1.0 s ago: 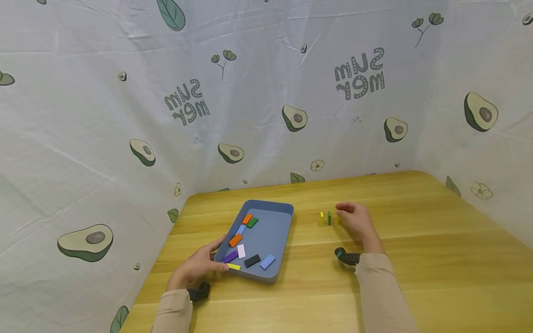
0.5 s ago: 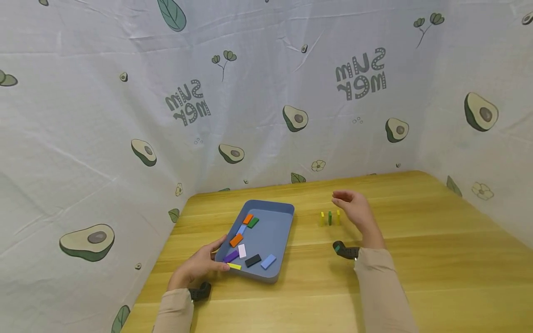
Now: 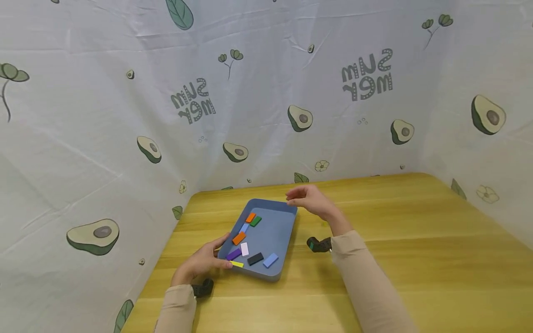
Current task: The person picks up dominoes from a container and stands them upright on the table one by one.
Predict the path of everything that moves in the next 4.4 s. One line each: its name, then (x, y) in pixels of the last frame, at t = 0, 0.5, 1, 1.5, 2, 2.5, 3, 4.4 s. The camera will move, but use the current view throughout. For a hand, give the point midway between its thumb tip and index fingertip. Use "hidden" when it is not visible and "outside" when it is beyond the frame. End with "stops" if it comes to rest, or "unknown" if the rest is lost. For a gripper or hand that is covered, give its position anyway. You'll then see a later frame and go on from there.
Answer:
black domino: (256, 259) (256, 259) (256, 259) (256, 259) (255, 259) (254, 260) (252, 261) (249, 241)
right hand: (296, 201) (275, 222) (264, 242) (262, 251) (265, 255) (263, 258) (263, 262) (254, 243)

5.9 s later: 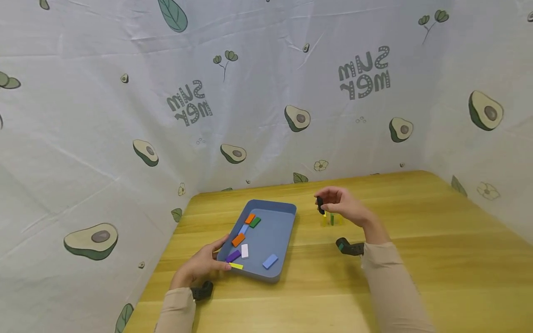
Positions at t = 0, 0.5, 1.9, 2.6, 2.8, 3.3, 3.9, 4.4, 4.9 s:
black domino: (320, 204) (343, 204) (347, 218) stops
right hand: (328, 204) (352, 203) (357, 217) (360, 213) (360, 205) (331, 202) (283, 221) (275, 241) (275, 254)

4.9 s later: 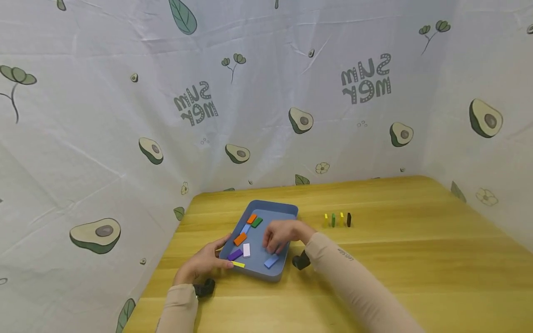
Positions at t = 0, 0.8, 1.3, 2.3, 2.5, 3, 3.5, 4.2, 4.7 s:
light blue domino: (271, 261) (267, 271) (264, 273) (262, 273) (262, 270) (268, 252) (291, 242) (332, 215) (354, 206)
right hand: (277, 253) (278, 272) (279, 278) (275, 279) (272, 275) (278, 258) (298, 245) (339, 215) (363, 206)

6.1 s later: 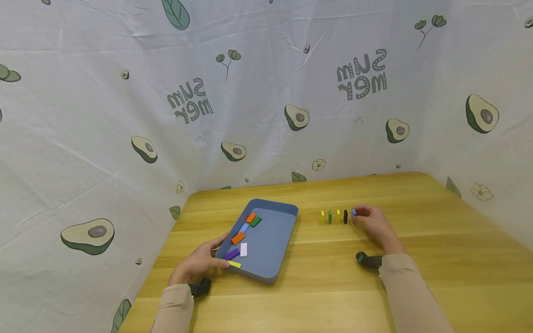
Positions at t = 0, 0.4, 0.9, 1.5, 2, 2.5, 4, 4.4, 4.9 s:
right hand: (363, 216) (363, 217) (364, 217) (368, 210) (354, 192) (302, 194) (268, 219) (268, 221) (270, 225)

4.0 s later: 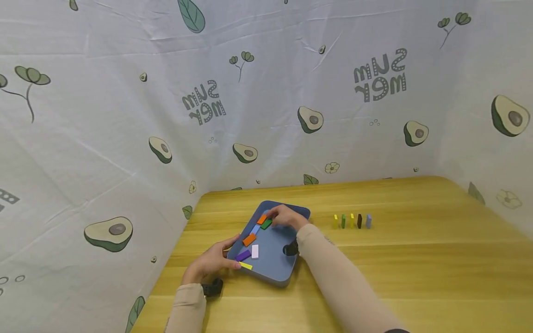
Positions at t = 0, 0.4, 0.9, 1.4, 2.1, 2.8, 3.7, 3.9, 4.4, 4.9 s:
green domino: (266, 224) (266, 225) (265, 228) (265, 228) (265, 228) (269, 221) (293, 216) (302, 212) (330, 208) (359, 205)
right hand: (279, 222) (279, 224) (280, 228) (280, 230) (280, 228) (282, 220) (305, 211) (313, 206) (341, 200) (371, 196)

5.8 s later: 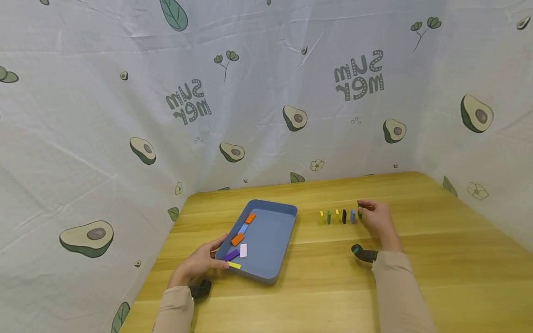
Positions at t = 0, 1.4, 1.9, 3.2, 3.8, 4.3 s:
right hand: (370, 205) (371, 204) (357, 193) (285, 204) (256, 214) (250, 229)

